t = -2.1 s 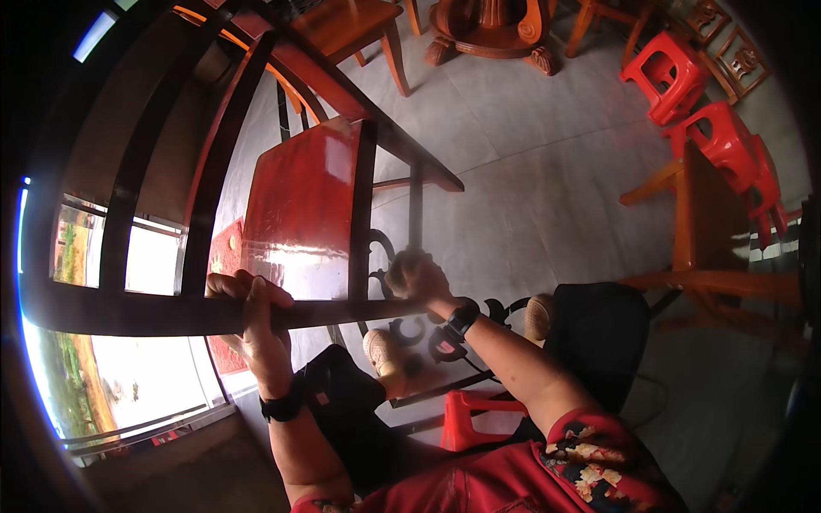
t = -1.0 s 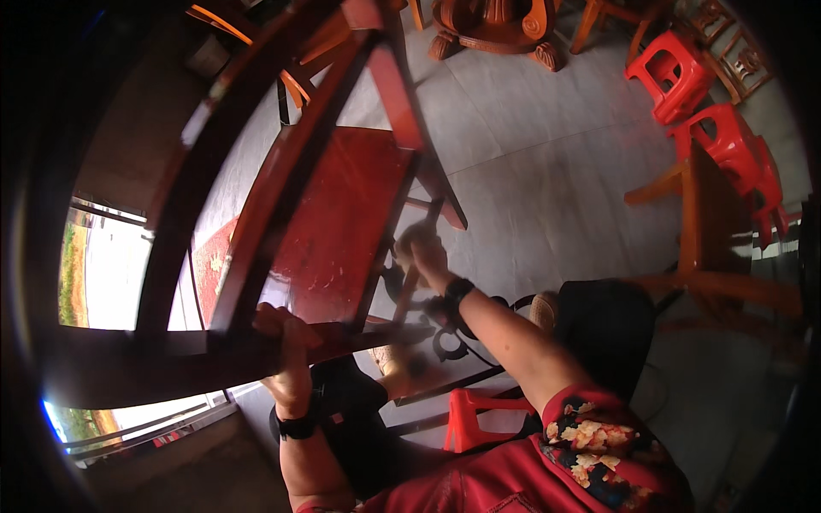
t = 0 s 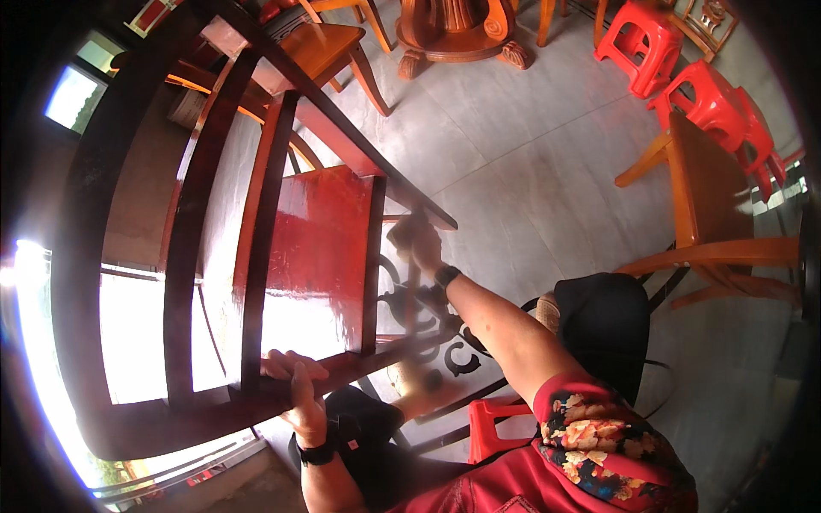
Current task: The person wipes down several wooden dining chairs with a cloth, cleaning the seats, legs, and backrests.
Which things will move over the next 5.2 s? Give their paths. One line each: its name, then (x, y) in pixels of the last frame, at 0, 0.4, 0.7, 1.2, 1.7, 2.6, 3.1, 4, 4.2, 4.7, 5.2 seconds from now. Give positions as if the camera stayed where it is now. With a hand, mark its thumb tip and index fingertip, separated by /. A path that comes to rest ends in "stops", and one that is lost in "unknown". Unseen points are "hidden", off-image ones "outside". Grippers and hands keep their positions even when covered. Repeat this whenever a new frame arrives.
dark red wooden chair with slatted back: (318, 256) (314, 256) (314, 252) (315, 255) (316, 258) (343, 277) (345, 270) (348, 261) (346, 273) (332, 275) (405, 283)
beige cleaning cloth: (405, 232) (403, 231) (412, 219) (412, 234) (406, 223) (402, 305) (398, 313) (429, 309) (432, 207) (452, 160) (545, 234)
left hand: (301, 363)/(288, 374) (299, 373)/(289, 384) (311, 374)/(294, 384) (303, 377)/(286, 385) (310, 371)/(299, 387) (342, 358)/(332, 367) (346, 352)/(331, 361) (352, 354)/(351, 347) (379, 355)/(332, 337) (385, 347)/(344, 339) (383, 366)/(347, 336)
right hand: (417, 216)/(401, 228) (401, 224)/(404, 225) (410, 214)/(410, 226) (415, 210)/(405, 212) (407, 219)/(403, 232) (398, 326)/(407, 320) (403, 331)/(399, 321) (423, 319)/(432, 318) (419, 200)/(438, 186) (421, 121)/(419, 96) (547, 192)/(554, 160)

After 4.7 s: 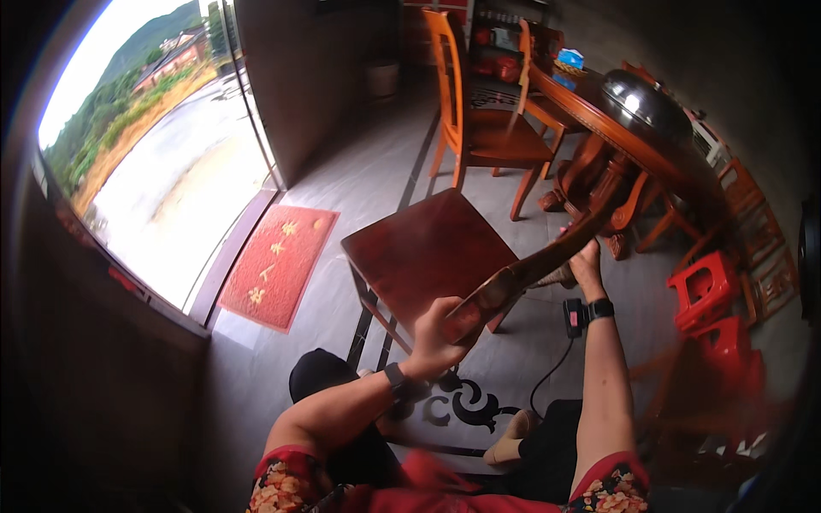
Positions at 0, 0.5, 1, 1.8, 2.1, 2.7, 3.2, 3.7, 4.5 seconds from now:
dark red wooden chair with slatted back: (459, 272) (512, 305) (496, 314) (494, 294) (482, 294) (482, 294) (477, 269) (503, 293) (491, 286)
beige cleaning cloth: (557, 273) (584, 341) (559, 380) (530, 397) (482, 383) (436, 246) (535, 306) (449, 208) (572, 327)
left hand: (480, 328)/(463, 305) (465, 339)/(465, 305) (435, 254)/(422, 231) (434, 303)/(428, 292) (487, 441)/(496, 383) (444, 277)/(423, 216) (542, 340)/(558, 307) (462, 240)/(454, 201) (570, 348)/(597, 336)
right hand: (560, 240)/(568, 226) (601, 317)/(614, 304) (567, 364)/(586, 356) (534, 388)/(570, 369) (507, 387)/(505, 368) (647, 317)/(638, 270) (628, 303)/(593, 282) (635, 312)/(584, 288) (663, 337)/(570, 286)

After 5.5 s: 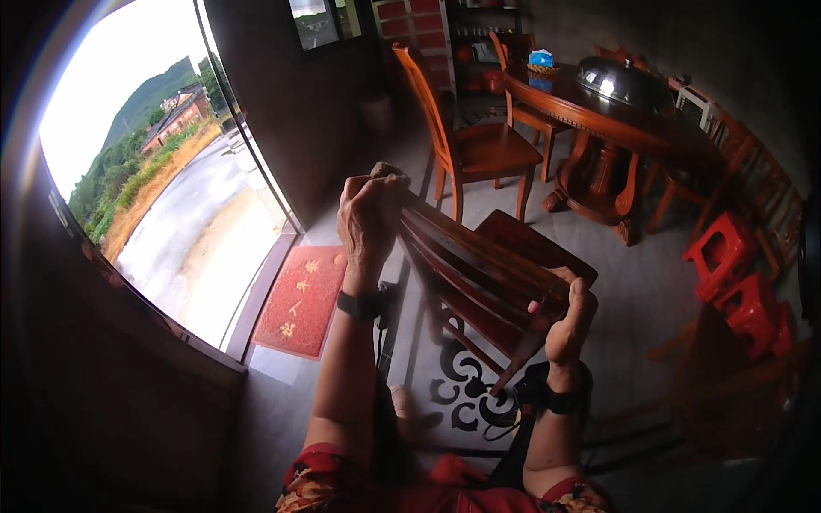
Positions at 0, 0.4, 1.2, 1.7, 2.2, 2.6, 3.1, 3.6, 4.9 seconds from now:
dark red wooden chair with slatted back: (477, 289) (474, 271) (483, 282) (474, 276) (474, 276) (475, 282) (471, 279) stops
beige cleaning cloth: (387, 177) (549, 262) (385, 184) (403, 238) (424, 260) (405, 209) (437, 290) (407, 264) (436, 291)
left hand: (394, 187)/(395, 179) (550, 313)/(550, 288) (385, 193)/(386, 175) (401, 237)/(412, 229) (434, 262)/(427, 247) (409, 221)/(395, 200) (436, 275)/(430, 268) (432, 270)/(430, 252) (428, 287)/(422, 278)
right hand: (586, 275)/(539, 276) (571, 292)/(559, 279) (601, 279)/(558, 281) (613, 283)/(572, 281) (618, 278)/(575, 286) (610, 276)/(566, 285) (605, 274)/(553, 275) (596, 274)/(544, 268) (598, 273)/(545, 284)

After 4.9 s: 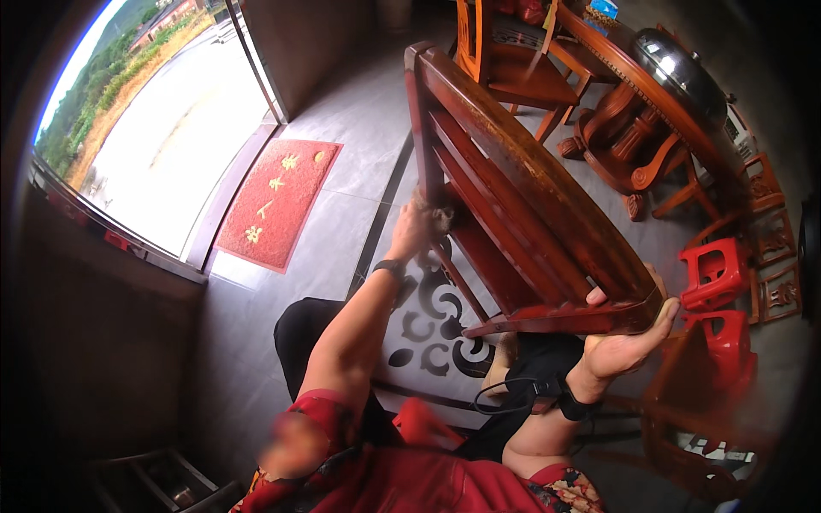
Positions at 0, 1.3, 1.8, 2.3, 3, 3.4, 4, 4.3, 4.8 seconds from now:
dark red wooden chair with slatted back: (503, 233) (497, 230) (497, 222) (496, 221) (513, 245) (522, 234) (501, 228) stops
beige cleaning cloth: (439, 218) (498, 316) (528, 293) (532, 296) (470, 295) (500, 254) (526, 282) (463, 248) (459, 223)
left hand: (431, 211)/(425, 199) (485, 328)/(493, 317) (512, 318)/(525, 309) (513, 323)/(526, 311) (473, 311)/(475, 297) (487, 247)/(491, 229) (525, 301)/(532, 283) (456, 264)/(453, 246) (451, 235)/(451, 215)
right hand: (678, 300)/(614, 283) (653, 287)/(633, 275) (655, 295)/(646, 270) (654, 298)/(642, 272) (631, 270)/(626, 268) (624, 277)/(622, 265) (649, 290)/(631, 278) (653, 294)/(642, 275) (671, 309)/(652, 283)

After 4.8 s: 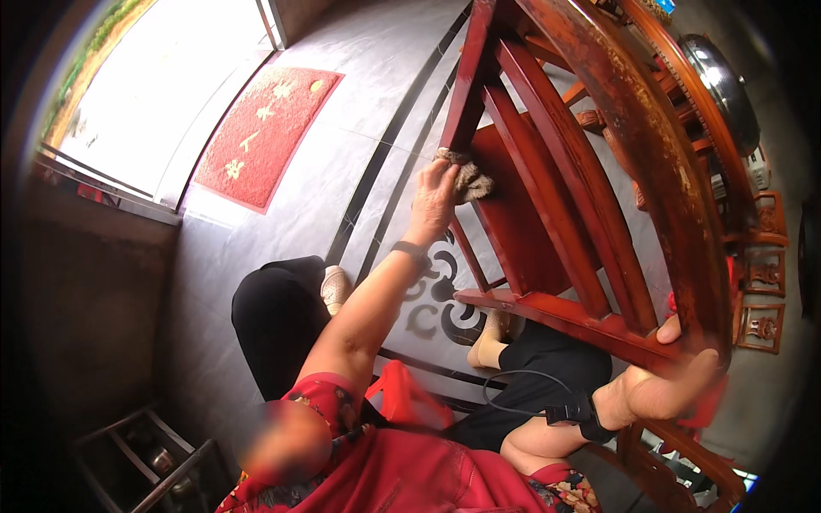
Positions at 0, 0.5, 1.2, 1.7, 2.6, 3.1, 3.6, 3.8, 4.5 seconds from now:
beige cleaning cloth: (467, 177) (476, 158) (454, 187) (425, 209) (438, 150) (417, 206) (426, 189) (415, 214) (435, 211)
left hand: (456, 189)/(460, 166) (465, 180)/(477, 152) (451, 199)/(459, 179) (427, 217)/(429, 203) (439, 171)/(438, 144) (411, 193)/(417, 190) (433, 204)/(429, 186) (409, 197)/(415, 199) (423, 205)/(425, 205)
right hand: (716, 356)/(703, 318) (718, 359)/(699, 328) (716, 390)/(718, 347) (723, 387)/(730, 353) (726, 385)/(745, 376) (724, 379)/(753, 386) (720, 366)/(743, 361) (720, 369)/(739, 362) (716, 377)/(726, 361)

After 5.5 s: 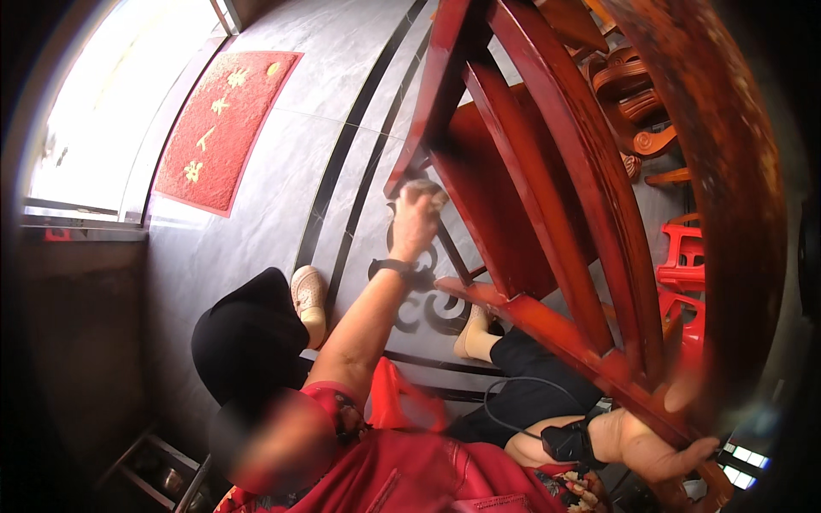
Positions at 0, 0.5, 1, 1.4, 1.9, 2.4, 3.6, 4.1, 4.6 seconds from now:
dark red wooden chair with slatted back: (541, 203) (553, 218) (534, 211) (542, 214) (546, 199) (552, 199) (539, 208) (531, 190) (543, 196)
beige cleaning cloth: (427, 196) (440, 286) (410, 185) (446, 271) (474, 274) (484, 287) (563, 336) (610, 360) (591, 327)
left hand: (434, 213)/(434, 198) (433, 273)/(438, 265) (430, 194)/(432, 198) (458, 278)/(461, 274) (472, 293)/(491, 282) (472, 303)/(481, 297) (551, 381)/(574, 351) (589, 431)/(622, 402) (669, 402)/(657, 388)
right hand: (700, 442)/(700, 402) (716, 416)/(692, 375) (703, 431)/(716, 382) (718, 414)/(718, 359) (727, 421)/(728, 360) (730, 420)/(747, 358) (722, 443)/(745, 384) (718, 431)/(739, 364) (716, 396)/(717, 327)

